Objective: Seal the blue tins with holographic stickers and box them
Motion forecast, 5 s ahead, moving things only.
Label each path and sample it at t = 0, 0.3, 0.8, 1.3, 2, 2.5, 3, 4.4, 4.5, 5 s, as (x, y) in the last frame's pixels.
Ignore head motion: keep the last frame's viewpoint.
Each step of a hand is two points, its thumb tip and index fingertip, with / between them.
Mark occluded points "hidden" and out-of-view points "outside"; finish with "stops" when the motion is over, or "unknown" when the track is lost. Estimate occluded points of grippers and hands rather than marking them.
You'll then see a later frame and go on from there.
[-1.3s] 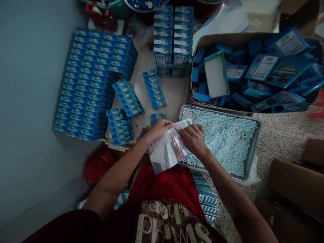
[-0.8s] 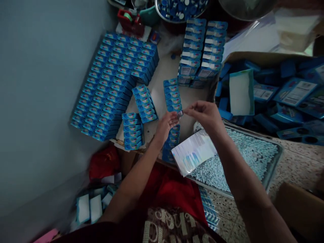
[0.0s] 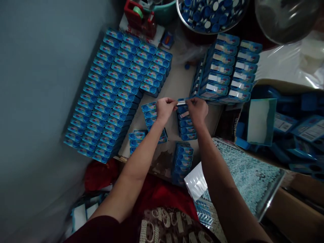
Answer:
holographic sticker sheet with white backing: (196, 181) (196, 181) (196, 181) (196, 181) (196, 181) (196, 181) (206, 177) (203, 186) (205, 186) (221, 185)
left hand: (177, 102)/(176, 103) (176, 102)/(175, 103) (178, 101)/(173, 101) (183, 110)/(181, 116) (177, 109)/(174, 113) (176, 108)/(175, 111) unknown
right hand: (188, 100)/(188, 102) (187, 100)/(187, 102) (187, 101)/(190, 104) (191, 101)/(195, 107) (188, 108)/(193, 103) (185, 107)/(190, 105) (219, 154)/(218, 153) (219, 176)/(215, 171) (220, 178)/(216, 174) (241, 187)/(236, 187)

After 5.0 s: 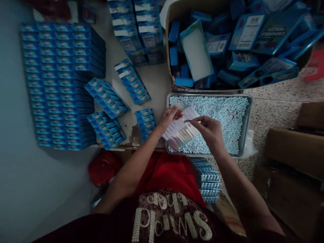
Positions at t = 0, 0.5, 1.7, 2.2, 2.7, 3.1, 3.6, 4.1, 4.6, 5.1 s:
holographic sticker sheet with white backing: (181, 130) (172, 126) (172, 126) (172, 126) (172, 126) (172, 126) (172, 126) (172, 126) (179, 129) (181, 135)
holographic sticker strip: (188, 121) (154, 117) (100, 87) (90, 85) stops
holographic sticker strip: hidden hidden hidden (95, 92) (81, 96) (92, 93) (93, 93) (95, 92) stops
left hand: (177, 106)/(182, 112) (149, 115)/(149, 118) (94, 90)/(95, 91) (91, 94)/(92, 94) (92, 97)/(92, 101) (100, 94)/(97, 98) unknown

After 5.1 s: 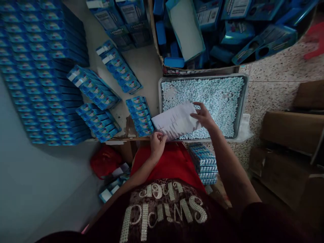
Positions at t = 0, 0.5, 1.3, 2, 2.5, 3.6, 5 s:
holographic sticker sheet with white backing: (176, 122) (190, 125) (181, 130) (177, 126) (175, 122) (186, 115) (183, 116)
left hand: (165, 135)/(161, 135) (175, 132)/(170, 125) (168, 116)/(168, 115) (165, 110)/(163, 110) (164, 108)/(162, 108) (166, 95)/(166, 99) (160, 100)/(161, 103)

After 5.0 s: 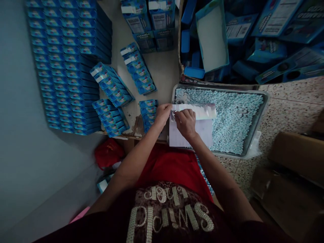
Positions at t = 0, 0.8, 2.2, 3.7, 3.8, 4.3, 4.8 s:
holographic sticker sheet with white backing: (192, 126) (187, 121) (187, 121) (187, 121) (187, 121) (192, 124) (198, 124)
holographic sticker strip: hidden (132, 80) (140, 69) (134, 66) stops
holographic sticker strip: hidden (129, 80) hidden (137, 74) stops
left hand: (173, 105)/(173, 109) (117, 68)/(133, 79) (133, 72)/(133, 77) (137, 79)/(135, 83) unknown
right hand: (176, 115)/(175, 114) (132, 73)/(141, 77) (142, 60)/(152, 62) (143, 71)/(150, 67) (152, 77)/(154, 72) (189, 118)/(186, 114) (188, 123)/(187, 112)

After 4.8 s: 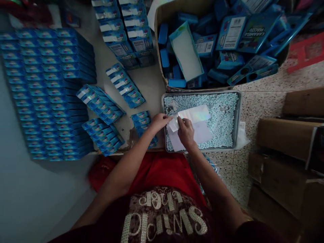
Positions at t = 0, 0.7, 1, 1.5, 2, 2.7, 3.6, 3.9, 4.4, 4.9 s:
holographic sticker sheet with white backing: (189, 127) (185, 128) (186, 129) (185, 129) (184, 130) (185, 126) (183, 122) stops
holographic sticker strip: hidden hidden hidden hidden hidden (173, 127) (141, 130) (137, 119) (138, 117) (134, 117)
holographic sticker strip: hidden hidden hidden hidden hidden hidden (156, 135) (152, 125) (151, 124) (148, 123)
left hand: (172, 120)/(169, 120) (168, 116)/(170, 115) (166, 117)/(168, 115) (167, 116)/(169, 115) (169, 116)/(172, 115) (166, 112)/(169, 109) (140, 127)/(139, 128) (134, 119)/(133, 119) (135, 117)/(135, 117) (134, 120)/(131, 119)
right hand: (181, 128)/(177, 117) (173, 118)/(169, 111) (175, 124)/(173, 122) (174, 121)/(173, 118) (176, 118)/(173, 113) (178, 129)/(180, 130) (142, 126)/(152, 127) (144, 115)/(148, 117) (145, 113)/(148, 115) (139, 110)/(149, 113)

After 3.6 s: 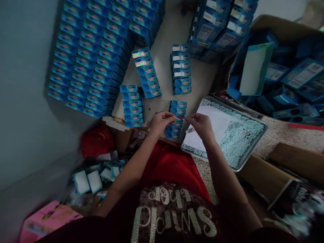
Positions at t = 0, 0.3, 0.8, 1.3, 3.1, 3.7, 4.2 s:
holographic sticker sheet with white backing: (210, 128) (210, 128) (210, 128) (210, 128) (210, 128) (207, 133) (206, 134)
holographic sticker strip: (180, 119) (175, 107) (175, 104) stops
holographic sticker strip: (190, 130) (183, 118) (181, 116) (185, 115) (177, 111) stops
left hand: (179, 115)/(174, 116) (170, 105)/(170, 105) (170, 103)/(171, 103) (168, 106)/(164, 104) (168, 112)/(164, 112) (203, 122)/(202, 118) (207, 117)/(206, 119)
right hand: (184, 116)/(188, 121) (182, 106)/(183, 109) (181, 104)/(183, 107) (184, 99)/(191, 106) (199, 114)/(203, 109) (206, 131)/(206, 126) (210, 118)/(208, 113)

